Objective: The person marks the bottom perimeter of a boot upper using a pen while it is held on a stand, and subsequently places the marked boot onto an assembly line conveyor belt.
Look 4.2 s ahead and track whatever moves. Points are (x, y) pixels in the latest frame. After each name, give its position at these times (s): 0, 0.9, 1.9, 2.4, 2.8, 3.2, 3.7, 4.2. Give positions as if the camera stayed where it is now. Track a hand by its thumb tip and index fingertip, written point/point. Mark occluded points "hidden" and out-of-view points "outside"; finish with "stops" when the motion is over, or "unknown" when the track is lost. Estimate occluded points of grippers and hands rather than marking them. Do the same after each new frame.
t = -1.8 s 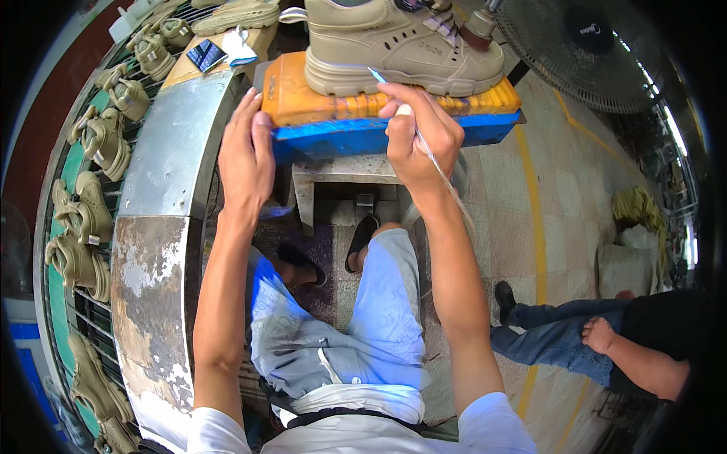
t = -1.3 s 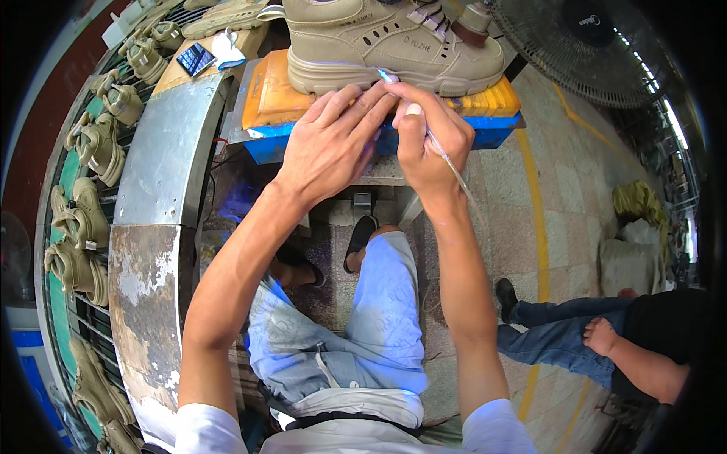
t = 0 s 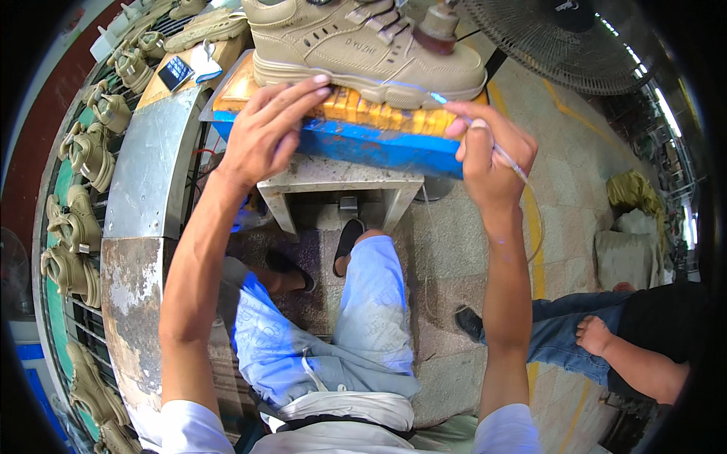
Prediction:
blue-tipped marking pen: (483, 136) (423, 94) hidden hidden hidden hidden hidden hidden
orange and blue rotating stand: (352, 125) (305, 146) (320, 132) (302, 120) stops
tan boot upper: (363, 43) (347, 35) (113, 317) (117, 376) (73, 293) stops
tan rubber sole: (363, 89) (354, 114) (347, 53) (363, 51) (380, 48) (201, 194) (51, 257) (51, 257)
tan boot upper: hidden hidden hidden (100, 430) (100, 430) (100, 430) (100, 430) (100, 411)
tan rubber sole: hidden hidden hidden (115, 428) (115, 428) (115, 428) (115, 428) (119, 410)
left hand: (291, 125)/(322, 91) (328, 215)/(321, 176) (35, 299)/(54, 266) (137, 389)/(112, 397) (83, 293)/(73, 313) (88, 310)/(96, 285) (52, 329)/(50, 335) (107, 418)/(93, 429)
right hand: (468, 119)/(453, 110) (346, 124)/(388, 82) (387, 103)/(406, 63) (422, 87)/(440, 57) (436, 81)/(450, 56) (184, 251)/(191, 156) (286, 96)/(280, 61) (398, 54)/(397, 40)

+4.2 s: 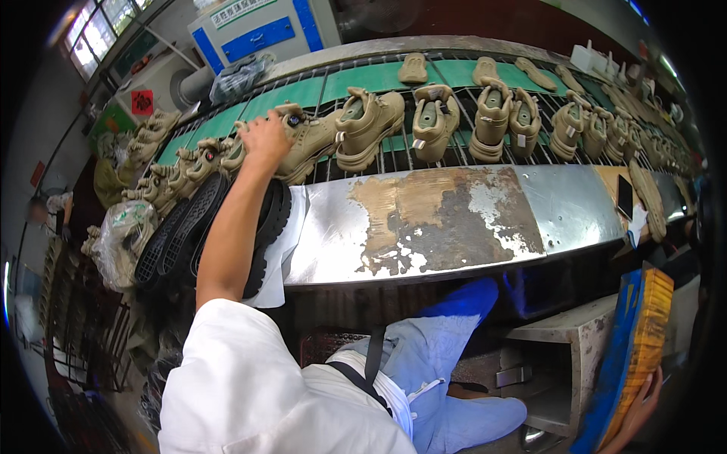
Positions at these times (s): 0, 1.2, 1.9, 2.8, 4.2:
tan boot upper: (301, 138) (313, 122) (380, 151) (654, 343) (668, 352)
tan rubber sole: (309, 165) (325, 151) (392, 194) (623, 368) (646, 359)
left hand: (289, 144)/(268, 120) (323, 136)/(297, 131) (351, 189)/(335, 166) (661, 217)/(658, 234) (651, 306)/(675, 283)
right hand: (651, 374)/(658, 366) (648, 378)/(654, 369) (542, 327)/(536, 308) (606, 402)/(631, 398) (648, 409)/(655, 401)

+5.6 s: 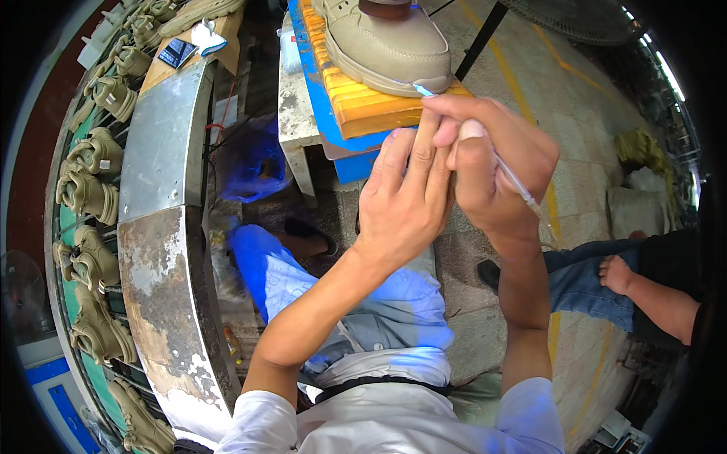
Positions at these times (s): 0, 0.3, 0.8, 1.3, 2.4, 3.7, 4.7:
blue-tipped marking pen: (483, 148) (464, 145) (354, 97) (415, 61) (385, 63) (428, 60) (533, 77)
orange and blue rotating stand: (358, 102) (345, 114) (324, 87) (337, 72) (344, 70) (334, 64) (361, 82)
tan boot upper: (386, 40) (359, 49) (310, 23) (329, 2) outside (338, 4) (345, 12)
tan rubber sole: (369, 77) (352, 90) (318, 50) (329, 35) (347, 38) (344, 43) (353, 49)
left hand: (440, 176)/(443, 134) (372, 169)/(383, 120) (219, 119)/(220, 84) (275, 85)/(206, 55) (319, 100)/(327, 66) (338, 93)/(352, 40) (241, 59)/(239, 46)
right hand: (466, 123)/(440, 102) (441, 125)/(422, 110) (335, 78)/(315, 67) (399, 44)/(381, 29) (368, 52)/(351, 39) (416, 48)/(397, 36) (526, 67)/(503, 53)

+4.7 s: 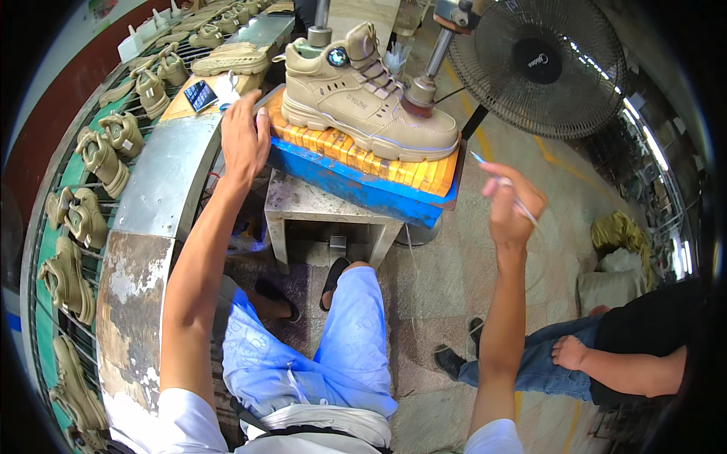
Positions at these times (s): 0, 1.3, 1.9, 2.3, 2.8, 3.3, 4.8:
blue-tipped marking pen: (505, 187) hidden hidden hidden hidden (196, 200) (195, 234)
orange and blue rotating stand: (361, 170) (336, 147) stops
tan boot upper: (363, 100) (263, 126) (79, 296) (75, 275) stops
tan rubber sole: (361, 136) (406, 114) (390, 103) (258, 156) (115, 225) (40, 252) (40, 252)
left hand: (267, 117)/(268, 103) (125, 105)/(177, 105) (43, 291)/(52, 285) (41, 279)/(40, 270) (45, 328)/(49, 310) unknown
right hand: (501, 179)/(485, 165) (411, 140)/(425, 113) (423, 133)/(437, 108) (250, 192)/(256, 118) (155, 251)/(153, 192) (196, 240)/(188, 208) (181, 247)/(173, 245)

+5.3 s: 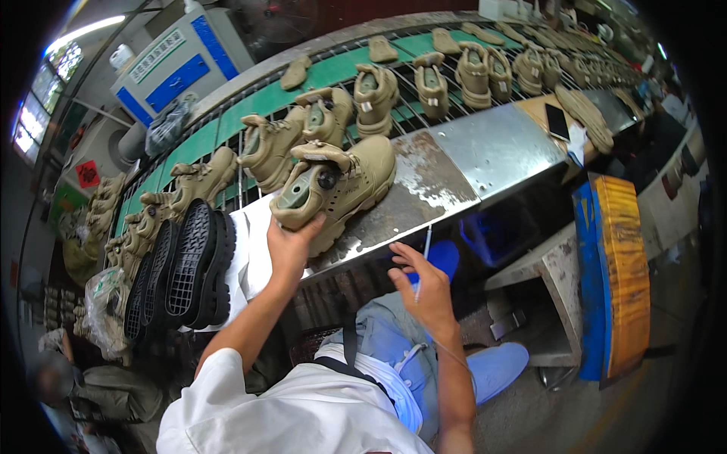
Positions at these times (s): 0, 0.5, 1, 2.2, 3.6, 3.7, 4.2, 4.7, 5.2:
blue-tipped marking pen: (424, 259) (513, 272) hidden hidden hidden hidden hidden hidden hidden
tan boot with sole: (335, 187) (441, 219) (652, 263) (652, 251) (654, 262) (653, 257) (653, 269) (648, 254) (650, 250)
left hand: (320, 214)/(298, 197) (387, 150)/(396, 161) (649, 193)/(642, 187) (627, 189)/(635, 171) (618, 188)/(631, 178) (616, 194)/(627, 180) (625, 167)/(629, 159) (623, 201)/(639, 179) (610, 200)/(633, 174)
right hand: (390, 274)/(398, 245) (451, 282)/(483, 261) (634, 319)/(657, 317) (638, 319)/(662, 308) (642, 325)/(660, 315) (642, 323)/(660, 313) (642, 325)/(659, 318) (639, 318)/(662, 308) (640, 314)/(661, 305)

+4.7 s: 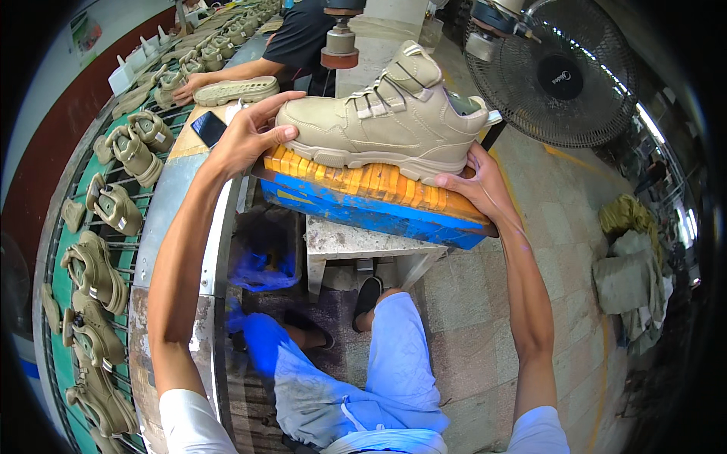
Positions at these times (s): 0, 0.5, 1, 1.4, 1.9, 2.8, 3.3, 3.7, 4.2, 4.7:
blue-tipped marking pen: hidden hidden (466, 254) (526, 280) (474, 317) (443, 324) (364, 234) (381, 206) (454, 222) (398, 220)
orange and blue rotating stand: (375, 195) (375, 195) (380, 222) (387, 240) (391, 224) (343, 244) (359, 205) (360, 197) (353, 195) (355, 203)
tan boot with sole: (381, 128) (378, 126) (378, 190) (414, 229) (435, 205) (370, 209) (355, 153) (362, 140) (368, 128) (378, 140)
left hand: (301, 136)/(303, 94) (291, 152)/(293, 98) (337, 230)/(309, 180) (407, 312)/(427, 284) (467, 315)/(469, 279) (343, 294)/(356, 265) (251, 215)/(251, 186) (302, 198)/(252, 156) (281, 169)/(250, 124) (271, 233)/(275, 217)
right hand: (434, 179)/(447, 135) (431, 176)/(443, 136) (473, 248)/(460, 236) (538, 292)/(515, 263) (471, 299)/(453, 277) (436, 306)/(411, 278) (347, 224)/(336, 209) (361, 190)/(351, 177) (441, 210)/(431, 195) (388, 215)/(372, 197)

